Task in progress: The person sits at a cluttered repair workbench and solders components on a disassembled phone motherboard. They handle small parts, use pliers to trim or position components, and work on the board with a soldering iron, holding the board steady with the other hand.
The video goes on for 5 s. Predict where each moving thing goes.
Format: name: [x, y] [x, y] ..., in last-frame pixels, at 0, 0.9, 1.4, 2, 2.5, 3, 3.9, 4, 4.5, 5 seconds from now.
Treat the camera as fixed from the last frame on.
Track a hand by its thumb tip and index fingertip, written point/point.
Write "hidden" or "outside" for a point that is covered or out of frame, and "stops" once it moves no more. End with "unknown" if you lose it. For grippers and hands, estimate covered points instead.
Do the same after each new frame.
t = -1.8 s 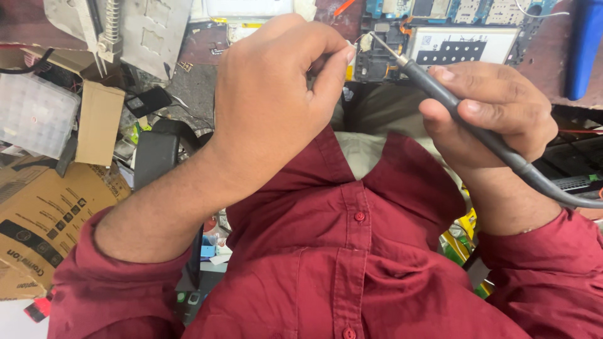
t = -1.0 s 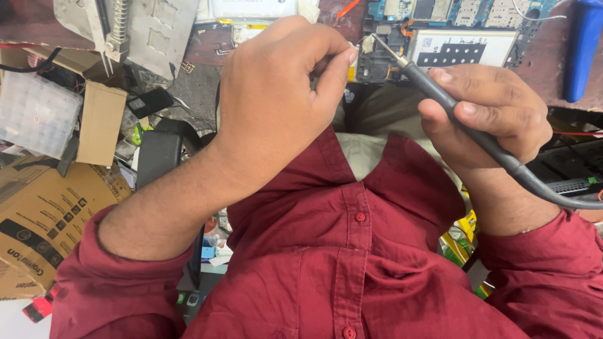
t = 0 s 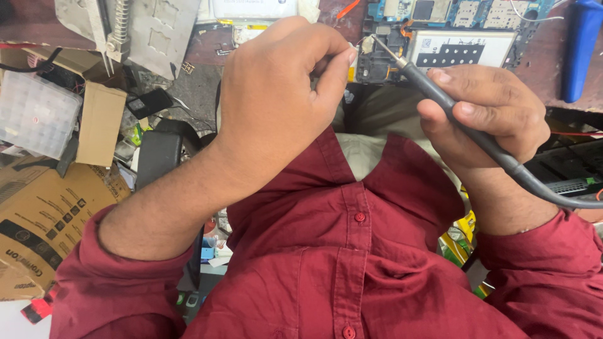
blue-handled cutting pliers: hidden [575, 24] [575, 24] [575, 24] [592, 11] outside [356, 133] [349, 126] [347, 105] [348, 103]
tiny phone component: [359, 44] hidden hidden hidden hidden hidden [328, 61] [330, 61] [328, 60] [328, 57]
left hand: [348, 53]/[338, 54] [351, 54]/[342, 51] [343, 60]/[340, 57] [336, 61]/[332, 54] [326, 37]/[325, 35] [319, 46]/[318, 26] [319, 58]/[312, 58] [319, 60]/[312, 60] stops

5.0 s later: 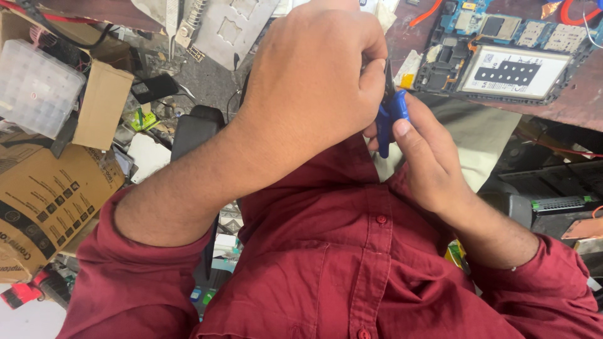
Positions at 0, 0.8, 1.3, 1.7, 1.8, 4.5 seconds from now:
blue-handled cutting pliers: [391, 105] [391, 104] [391, 103] [377, 108] [368, 119] outside
left hand: [377, 62]/[366, 63] [377, 60]/[368, 61] [385, 53]/[371, 58] [381, 31]/[377, 27] [374, 15]/[374, 11] [440, 78]/[437, 50]
right hand: [401, 123]/[374, 108] [399, 120]/[375, 106] [400, 118]/[377, 92] [384, 125]/[366, 96] [374, 138]/[359, 101] unknown

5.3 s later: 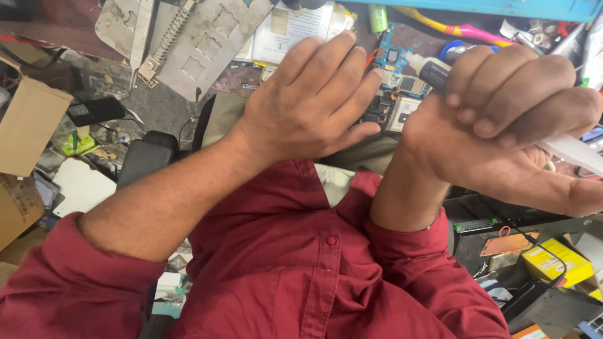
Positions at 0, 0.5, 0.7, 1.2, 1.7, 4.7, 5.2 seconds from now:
glue tube: [443, 75] [431, 70] [430, 67] [429, 68] [435, 68] hidden hidden
left hand: [361, 124]/[364, 70] [359, 126]/[360, 69] [356, 126]/[360, 70] [355, 128]/[360, 70] [353, 128]/[359, 71] [329, 110]/[342, 88] [339, 103]/[350, 86]
right hand: outside/[516, 134] outside/[503, 125] outside/[506, 125] outside/[505, 128] [602, 167]/[509, 124] unknown

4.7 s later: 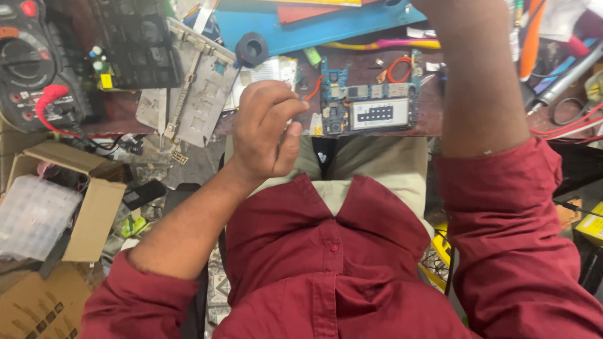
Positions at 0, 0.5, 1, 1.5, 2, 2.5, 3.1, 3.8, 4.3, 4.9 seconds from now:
blue phone motherboard: [363, 91] [363, 91] [350, 92] [352, 91] [351, 93] [340, 89] [338, 89] [341, 89] [354, 88] [358, 89]
left hand: [298, 125]/[301, 106] [307, 119]/[309, 103] [310, 118]/[307, 112] [323, 108]/[319, 105] [327, 106]/[322, 107] [326, 111]/[322, 107] [329, 113]/[323, 108] [327, 112]/[322, 111] [329, 109]/[322, 110] [324, 110]/[317, 115]

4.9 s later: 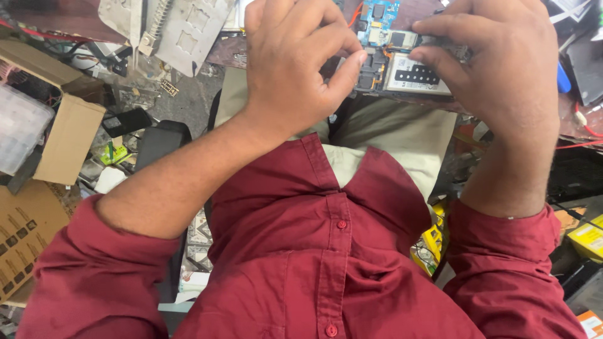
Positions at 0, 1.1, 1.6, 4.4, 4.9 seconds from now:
blue phone motherboard: [400, 39] [405, 81] [405, 76] stops
right hand: [429, 62]/[433, 36] [429, 95]/[433, 74] [408, 101]/[423, 58] outside outside

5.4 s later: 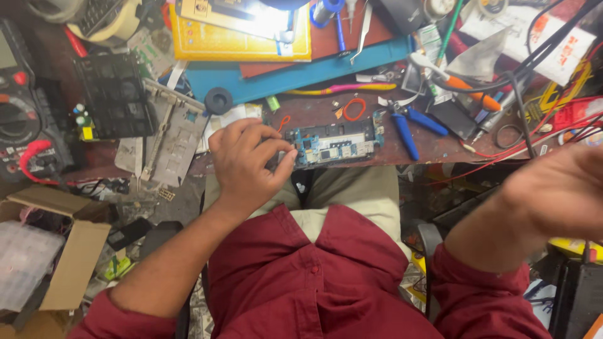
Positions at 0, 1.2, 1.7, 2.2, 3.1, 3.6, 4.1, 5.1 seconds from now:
soldering iron: hidden [441, 64] [474, 71] [464, 68] [446, 63] [445, 64] [448, 66] [374, 159]
right hand: outside [433, 46]/[445, 33] [472, 25]/[491, 19] unknown

